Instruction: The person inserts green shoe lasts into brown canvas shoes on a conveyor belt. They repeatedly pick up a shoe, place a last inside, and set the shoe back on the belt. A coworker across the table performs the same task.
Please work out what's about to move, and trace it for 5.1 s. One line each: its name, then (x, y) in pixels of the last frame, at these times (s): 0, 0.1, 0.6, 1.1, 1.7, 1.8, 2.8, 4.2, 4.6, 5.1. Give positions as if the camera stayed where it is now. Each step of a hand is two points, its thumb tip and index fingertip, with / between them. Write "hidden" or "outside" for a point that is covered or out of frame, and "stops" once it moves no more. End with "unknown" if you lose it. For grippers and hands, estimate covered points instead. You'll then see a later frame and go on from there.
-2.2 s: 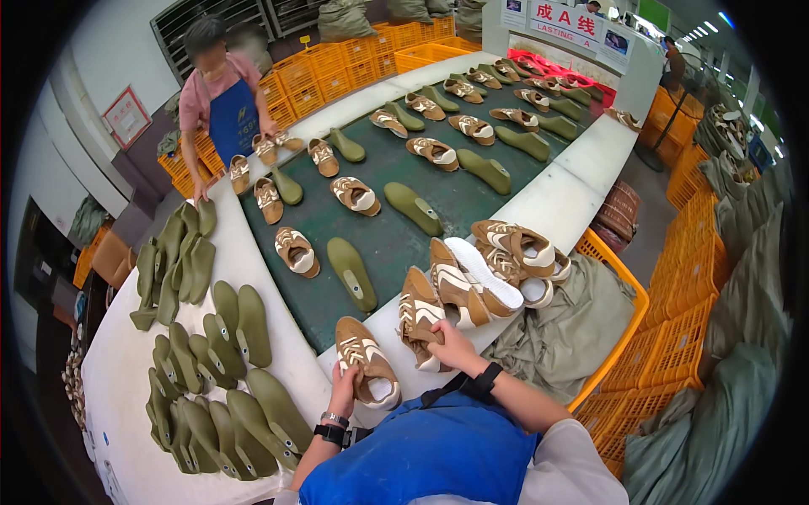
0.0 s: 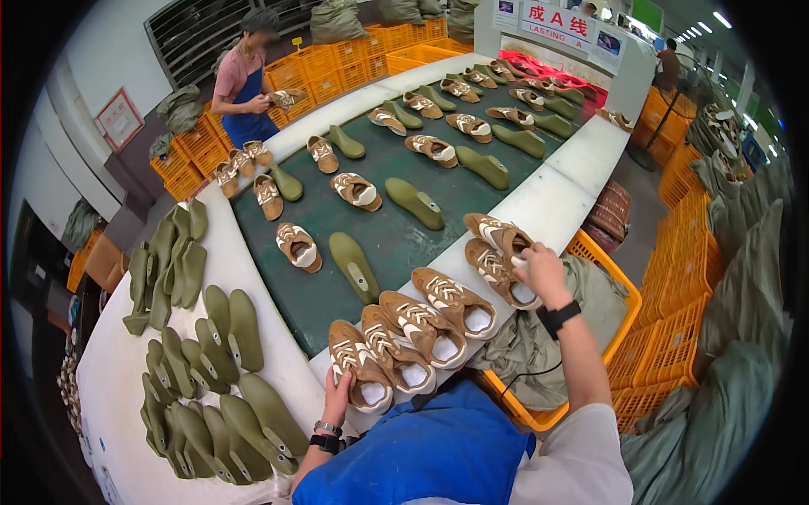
brown canvas shoe: (359, 366) (359, 366) (359, 366) (358, 365) (357, 365) (358, 365) (352, 367) (337, 368) stops
brown canvas shoe: (501, 239) (478, 262) (465, 281) stops
brown canvas shoe: (502, 274) (501, 271) (498, 266) (488, 259) (489, 255) (492, 255) (493, 262) stops
brown canvas shoe: (531, 257) (531, 257) (531, 257) (523, 250) (513, 230) (513, 230) (517, 238) (499, 257) stops
green shoe last: (273, 413) (273, 413) (273, 413) (273, 413) (273, 413) (273, 413) (273, 413) (301, 395) (294, 401) (298, 396)
green shoe last: (255, 432) (255, 432) (255, 432) (255, 432) (255, 432) (255, 432) (255, 432) (291, 405) (294, 393) (294, 393)
green shoe last: (243, 449) (243, 449) (243, 449) (243, 449) (243, 449) (243, 449) (243, 449) (243, 449) (243, 449) (254, 431)
green shoe last: (224, 443) (224, 443) (224, 443) (224, 443) (224, 443) (224, 443) (224, 443) (224, 443) (222, 438) (236, 428)
left hand: (346, 372)/(335, 365) (347, 373)/(335, 365) (345, 373)/(334, 366) (345, 372)/(334, 365) (348, 372)/(337, 366) (348, 372)/(338, 366) (354, 381)/(338, 372) (303, 437)/(284, 427) (238, 452)/(222, 452) (261, 450)/(242, 445)
right hand: (516, 276)/(522, 262) (502, 307)/(509, 292) (528, 306)/(529, 292) (545, 285)/(541, 277) (519, 267)/(518, 263) (518, 275)/(524, 273) (530, 253)/(531, 244) (354, 436)/(341, 429) (324, 424)/(305, 410) (310, 427)/(305, 413)

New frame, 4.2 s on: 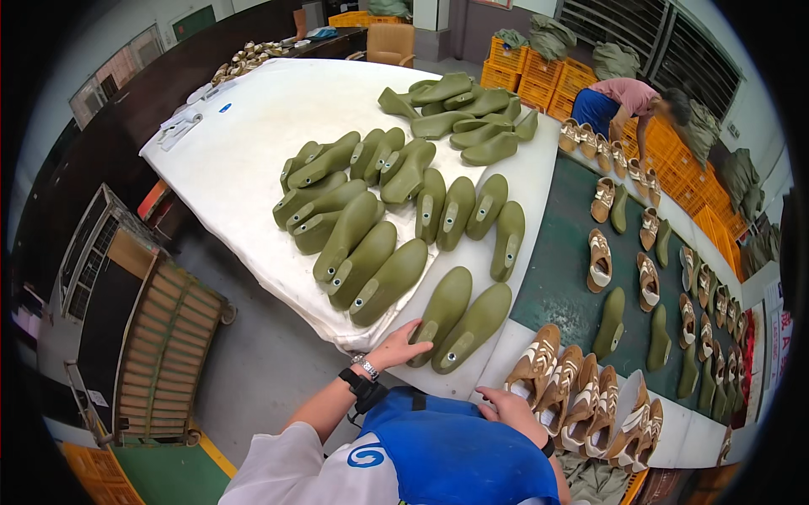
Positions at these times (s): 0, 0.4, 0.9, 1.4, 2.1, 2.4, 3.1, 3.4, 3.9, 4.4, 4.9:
green shoe last: (473, 327) (473, 327) (475, 326) (480, 332) (488, 331) (492, 323) stops
green shoe last: (389, 282) (389, 282) (406, 293) (418, 299) stops
green shoe last: (363, 263) (369, 255) (387, 267) (389, 278) stops
green shoe last: (348, 235) (348, 235) (348, 235) (363, 245) (369, 254) stops
left hand: (427, 346)/(418, 319) (359, 278)/(347, 259) (373, 300)/(364, 276) (344, 259)/(329, 251) (439, 352)/(439, 317) (445, 359)/(444, 333) (453, 351)/(457, 328) (452, 351)/(454, 329) stops
right hand: (481, 407)/(479, 391) (467, 369)/(470, 343) (450, 353)/(457, 340) (450, 353)/(459, 345) (446, 351)/(454, 344) (442, 348)/(450, 341) (450, 341)/(449, 339) stops

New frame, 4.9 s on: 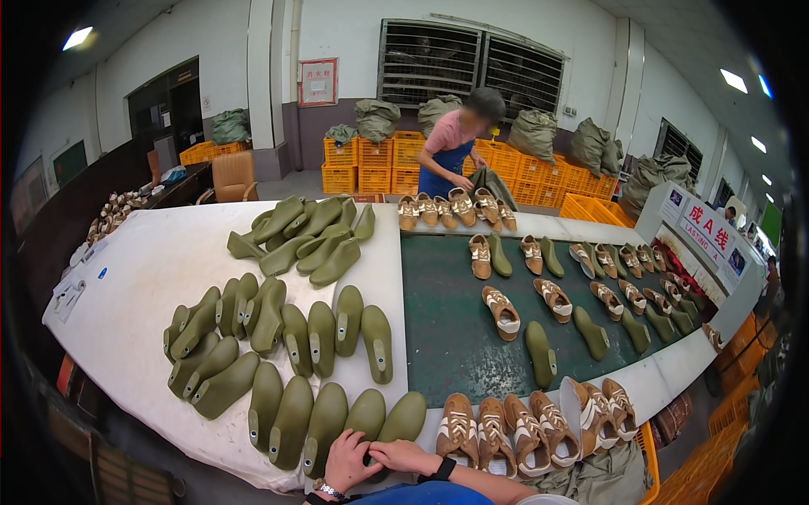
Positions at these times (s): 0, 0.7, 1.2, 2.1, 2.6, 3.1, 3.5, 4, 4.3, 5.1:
brown canvas shoe: (458, 432) (458, 432) (458, 432) (458, 432) (458, 432) (458, 432) (458, 432) (458, 432) (456, 431) (483, 324)
green shoe last: (377, 343) (377, 343) (377, 343) (377, 343) (374, 338) (457, 347) (471, 351) (488, 351) stops

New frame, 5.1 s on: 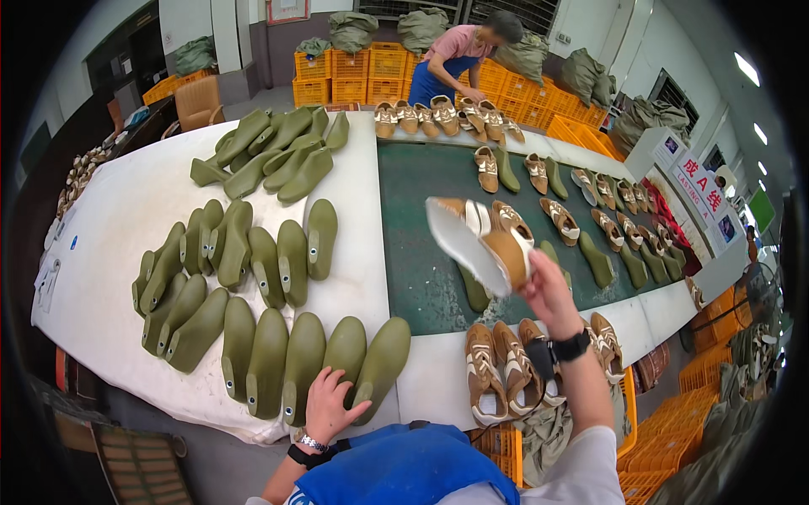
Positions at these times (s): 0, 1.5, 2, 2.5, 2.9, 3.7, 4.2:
brown canvas shoe: (484, 244) (481, 226) stops
brown canvas shoe: hidden hidden (482, 69) (482, 69) (482, 69) (373, 222) (414, 336)
left hand: (365, 404)/(349, 388) (356, 400)/(341, 386) (339, 389)/(326, 369) (338, 387)/(327, 367) (347, 393)/(342, 374) (363, 385)/(350, 373) (346, 390)/(306, 347)
right hand: (532, 251)/(519, 255) (408, 431)/(389, 421) (443, 434)/(429, 423) (432, 426)/(420, 414) (391, 411)/(378, 397) (387, 240)/(393, 242) (493, 352)/(482, 363)

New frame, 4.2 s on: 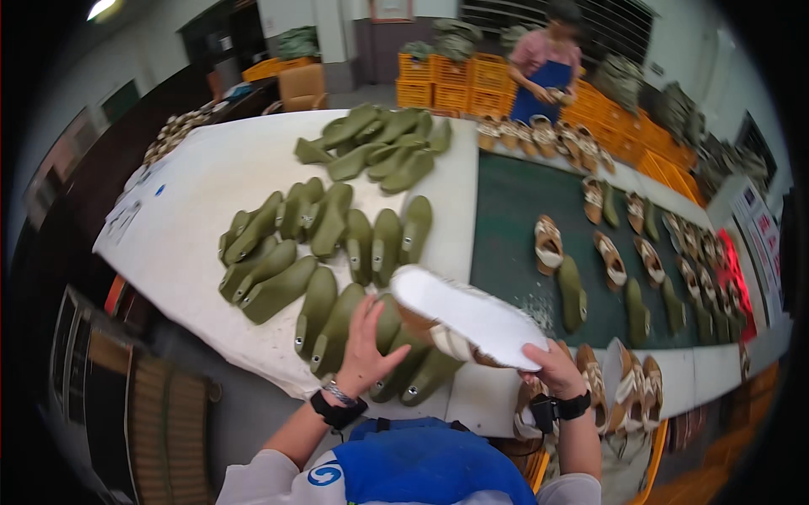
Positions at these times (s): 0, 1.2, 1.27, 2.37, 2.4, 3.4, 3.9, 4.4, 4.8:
green shoe last: (432, 375) (448, 351) (452, 344) (507, 284) (506, 284) (526, 286) stops
green shoe last: (401, 364) (401, 364) (401, 364) (401, 364) (401, 364) (401, 364) (401, 364) (401, 364) (405, 347)
brown canvas shoe: (468, 322) (430, 303) (423, 303) (435, 322) (435, 321) (476, 262) (497, 223) (503, 228) (503, 228)
left hand: (401, 351)/(381, 306) (397, 340)/(401, 334) (391, 341)/(394, 333) (395, 352)/(397, 353) (394, 352)/(397, 352) (418, 365)/(417, 338) (405, 367)/(403, 352) (397, 357)/(393, 337) (369, 354)/(359, 328)
right hand: (525, 345)/(515, 354) (403, 394)/(405, 386) (416, 385)/(418, 379) (504, 311)/(512, 286) (506, 311)/(514, 286) (470, 297)/(472, 286) (490, 263)/(494, 244) (412, 347)/(404, 329) (388, 364)/(395, 339)

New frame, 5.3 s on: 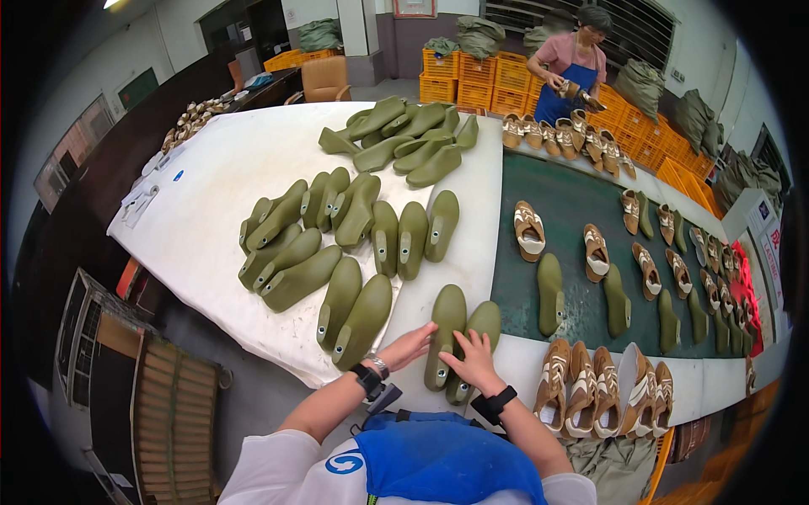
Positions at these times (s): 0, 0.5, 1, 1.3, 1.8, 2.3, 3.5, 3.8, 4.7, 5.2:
green shoe last: (477, 343) (478, 343) (496, 345) stops
green shoe last: (445, 333) (447, 334) (468, 331) (467, 330) (477, 316) stops
green shoe last: (363, 321) (376, 328) (432, 340) (431, 337) (442, 318) (442, 318) (442, 318) (442, 318) (442, 318) hidden
green shoe last: (339, 303) (351, 305) (399, 323) (399, 320) (398, 320) (397, 316) (416, 312) stops
brown canvas shoe: (575, 95) (575, 95) (575, 95) (575, 95) (575, 95) (461, 188) (586, 355) (595, 324) (529, 332) (587, 371)
left hand: (431, 326)/(433, 326) (352, 327)/(338, 302) (408, 345)/(387, 315) (409, 341)/(407, 327) (407, 342)/(406, 331) (405, 348)/(405, 337) (455, 355)/(465, 329) (483, 382)/(498, 367) (475, 301)/(491, 300) (451, 294)/(465, 298)
right hand: (440, 358)/(456, 333) (443, 357)/(459, 335) (458, 356)/(474, 334) (457, 355)/(466, 333) (464, 347)/(463, 330) (455, 249)/(468, 217) (565, 337)/(563, 324) (510, 362)/(530, 328) (506, 362)/(519, 325) (475, 377)/(476, 354)

